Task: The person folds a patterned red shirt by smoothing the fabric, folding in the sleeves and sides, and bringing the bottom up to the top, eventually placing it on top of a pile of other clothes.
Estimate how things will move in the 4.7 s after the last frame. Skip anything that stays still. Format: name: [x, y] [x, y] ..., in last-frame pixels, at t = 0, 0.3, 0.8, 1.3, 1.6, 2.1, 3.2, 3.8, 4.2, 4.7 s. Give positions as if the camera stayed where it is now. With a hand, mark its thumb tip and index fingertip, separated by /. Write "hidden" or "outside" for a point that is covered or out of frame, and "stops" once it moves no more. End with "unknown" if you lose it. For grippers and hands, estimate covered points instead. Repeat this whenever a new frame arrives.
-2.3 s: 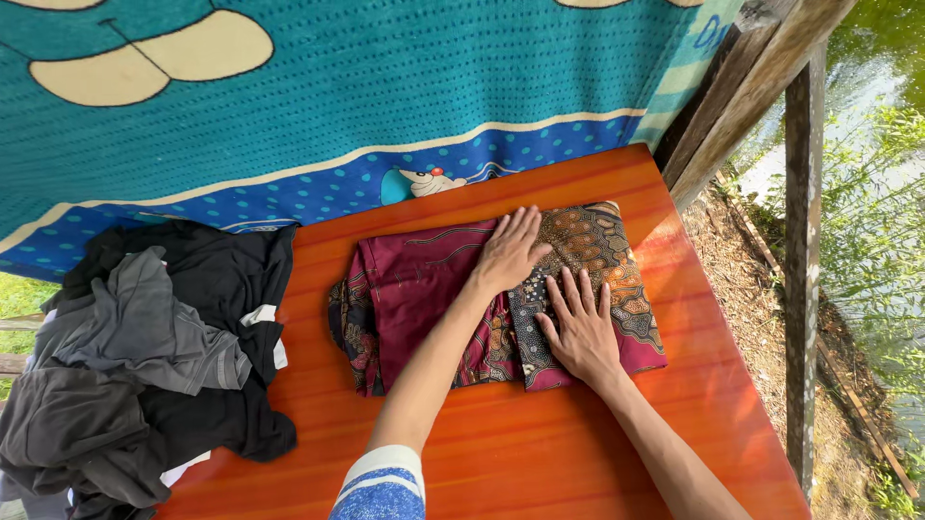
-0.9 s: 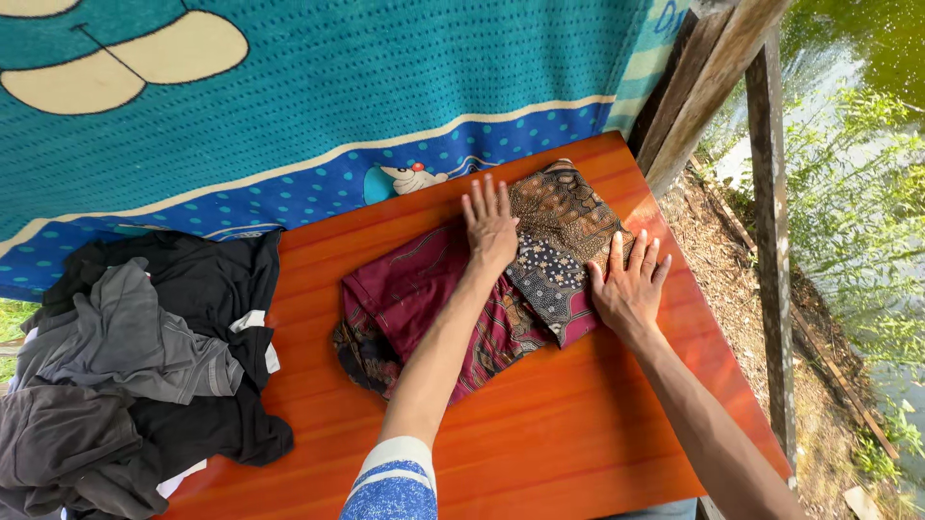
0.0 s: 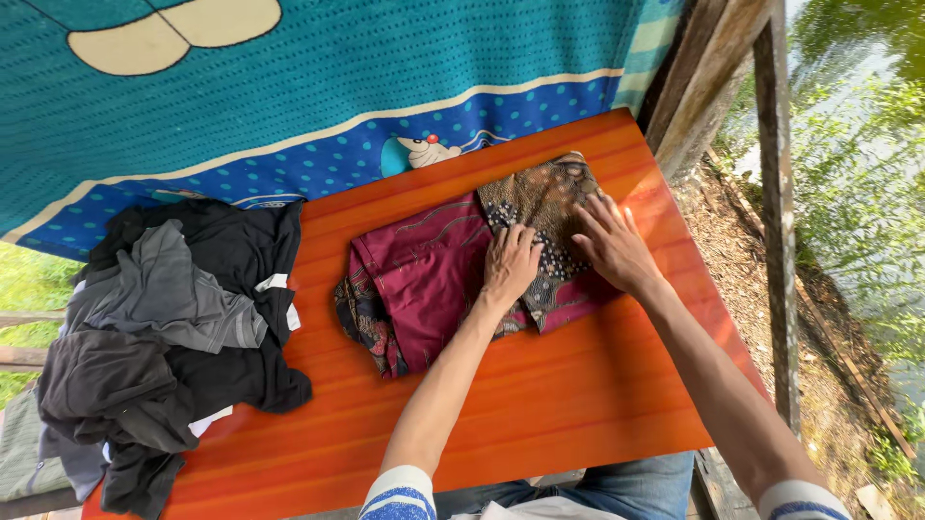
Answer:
patterned red batik shirt: [484, 267] [477, 274] [485, 273] [491, 263] [490, 264] [493, 266] [477, 268] [478, 269] [483, 257] [495, 238]
left hand: [540, 242]/[529, 228] [526, 246]/[499, 217] [489, 244]/[491, 228] [508, 252]/[503, 247] [510, 255]/[506, 249] [506, 248]/[506, 241] [518, 249]/[511, 221] [507, 241]/[500, 216] [516, 228]/[508, 203] [599, 171]/[597, 172]
right hand: [579, 239]/[585, 208] [556, 236]/[560, 202] [567, 236]/[564, 207] [542, 245]/[532, 234] [540, 246]/[539, 237] [538, 241]/[538, 234] [575, 223]/[579, 193] [575, 225]/[580, 193] [583, 220]/[599, 187] [624, 236]/[651, 220]

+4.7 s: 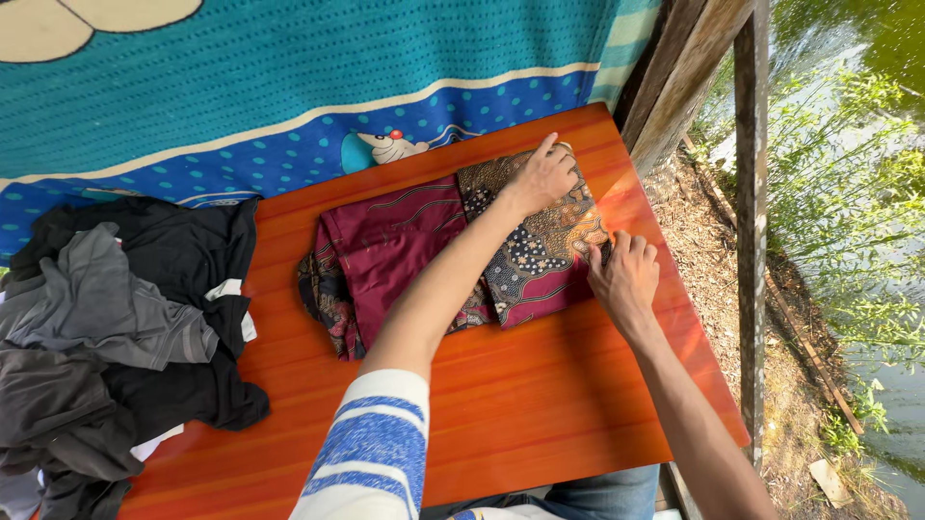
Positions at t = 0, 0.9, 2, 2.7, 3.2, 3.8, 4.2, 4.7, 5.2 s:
patterned red batik shirt: [460, 250] [461, 252] [361, 297] [358, 299] [445, 325] [451, 314] [458, 318] [459, 309] [443, 299]
left hand: [566, 178]/[564, 179] [550, 142]/[549, 143] [291, 242]/[290, 233] [343, 303]/[308, 282] [412, 291]/[419, 268] [370, 321]/[342, 320] [366, 327]/[356, 323] [365, 317]/[352, 311] [351, 299]/[341, 290]
right hand: [591, 249]/[618, 232] [606, 261]/[615, 257] [315, 386]/[302, 369] [426, 329]/[411, 303] [483, 312]/[480, 299] [473, 233]/[477, 215] [469, 227]/[474, 212] [475, 218]/[480, 203] [474, 212]/[479, 208]

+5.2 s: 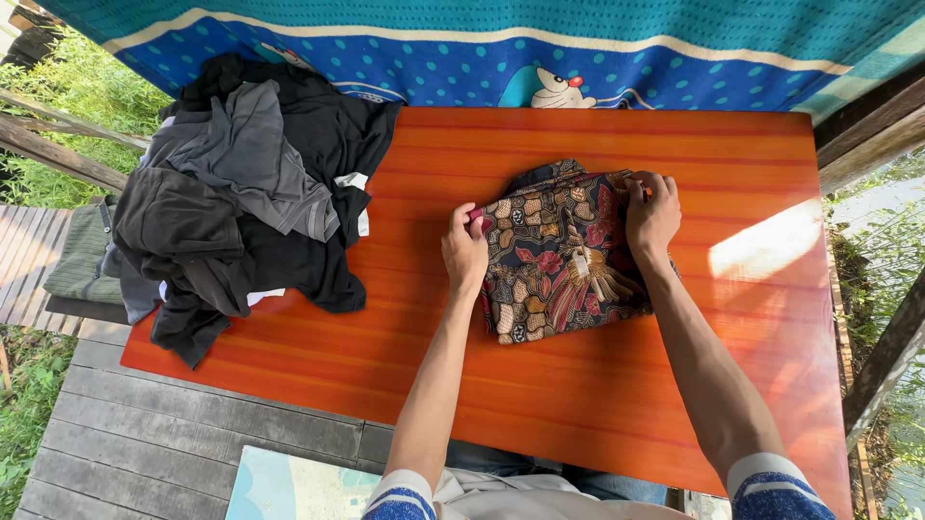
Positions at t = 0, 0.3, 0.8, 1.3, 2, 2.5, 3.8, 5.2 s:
patterned red batik shirt: [562, 253] [566, 245] [576, 240] [574, 231] [568, 233] [576, 231] [579, 240] [565, 235]
left hand: [477, 219]/[471, 207] [521, 241]/[514, 210] [558, 235]/[522, 199] [541, 197]/[508, 169] [533, 251]/[509, 218] [558, 277]/[535, 234] [531, 187]/[508, 159] [614, 172]/[619, 154]
right hand: [630, 180]/[634, 179] [625, 189]/[633, 161] [583, 227]/[599, 187] [618, 185]/[648, 157] [609, 234]/[629, 200] [594, 275]/[606, 232] [642, 188]/[650, 180] [652, 167]/[661, 152]

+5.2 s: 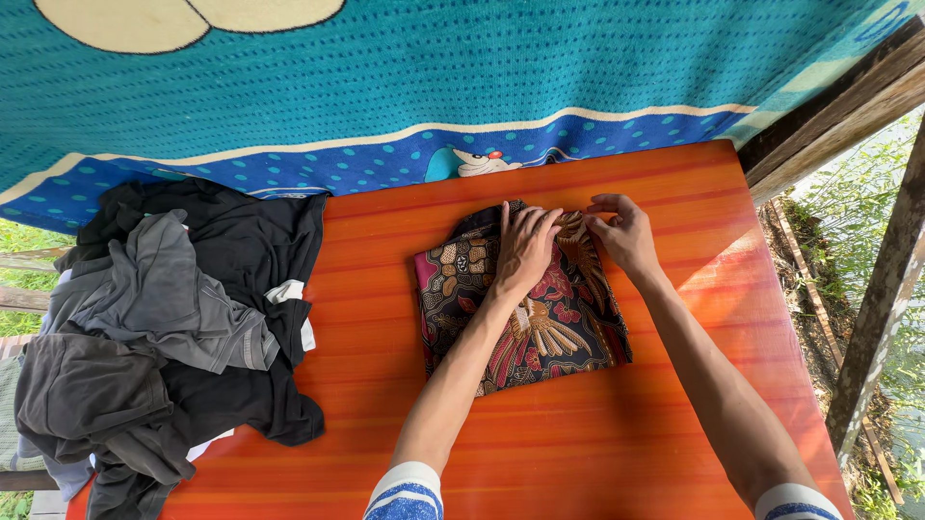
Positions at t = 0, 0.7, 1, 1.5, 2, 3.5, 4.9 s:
left hand: [556, 227]/[556, 208] [543, 229]/[556, 212] [547, 229]/[559, 210] [556, 226]/[558, 212] [553, 229]/[556, 219] [568, 245]/[566, 203] [512, 296]/[495, 258]
right hand: [592, 216]/[598, 198] [593, 214]/[593, 206] [579, 223]/[583, 210] [571, 230]/[572, 211] [583, 221]/[577, 210] [588, 236]/[589, 208] [516, 299]/[523, 255]

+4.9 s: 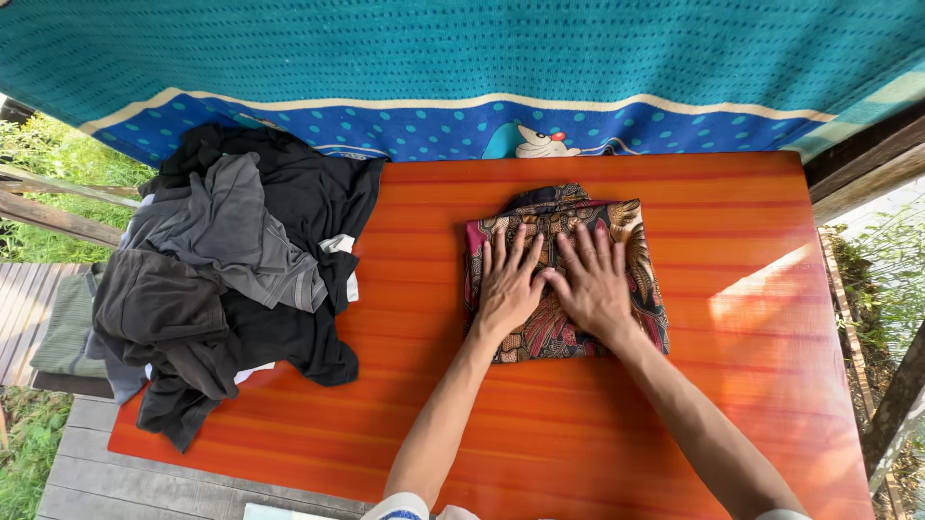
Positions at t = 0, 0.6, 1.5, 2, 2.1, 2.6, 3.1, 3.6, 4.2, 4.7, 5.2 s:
patterned red batik shirt: [564, 277] [565, 261] [603, 188] [541, 258] [536, 256] stops
left hand: [547, 270]/[536, 232] [504, 226]/[484, 190] [465, 177]/[476, 138] [533, 268]/[515, 234] [541, 300]/[526, 237] [507, 257]/[500, 229] [501, 269]/[489, 247] [497, 262]/[495, 262] [497, 265]/[489, 252] [496, 268]/[494, 247] [497, 263]/[496, 259]
right hand: [552, 271]/[565, 231] [612, 209]/[618, 173] [640, 263]/[636, 246] [623, 284]/[626, 270] [604, 290]/[607, 263] [563, 275]/[563, 255] [533, 257]/[522, 237] [515, 260]/[508, 248] [512, 269]/[509, 256] stops

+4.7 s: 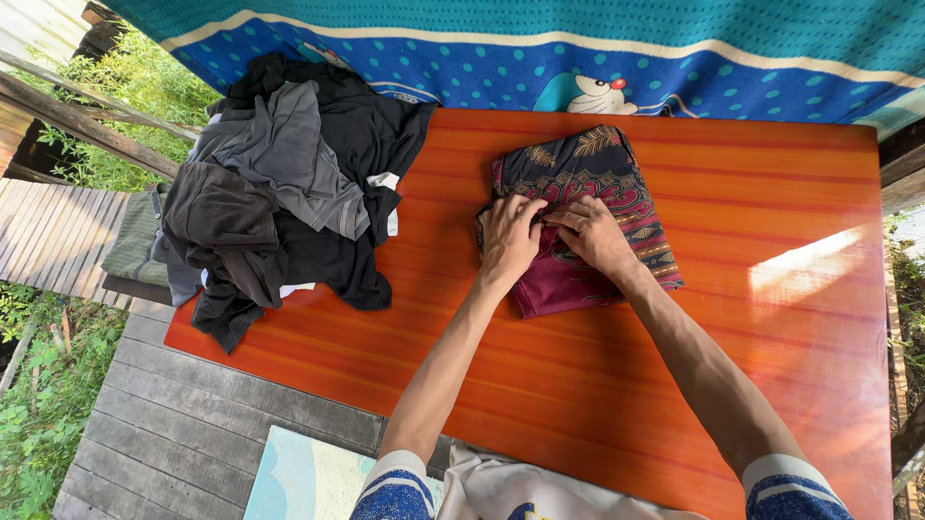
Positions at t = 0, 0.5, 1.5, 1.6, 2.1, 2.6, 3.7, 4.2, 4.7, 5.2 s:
left hand: [538, 225]/[539, 203] [541, 220]/[539, 216] [542, 227]/[544, 221] [542, 227]/[545, 223] [544, 226]/[543, 226] [543, 230]/[544, 224] [544, 225]/[546, 221] [543, 227]/[548, 218] [545, 235]/[544, 229] [577, 169]/[579, 153]
right hand: [559, 232]/[549, 217] [558, 232]/[552, 221] [562, 233]/[557, 223] [564, 232]/[557, 222] [563, 231]/[556, 223] [559, 235]/[558, 216] [562, 228]/[558, 220] [564, 234]/[563, 221] [560, 241]/[560, 228] [613, 243]/[635, 203]

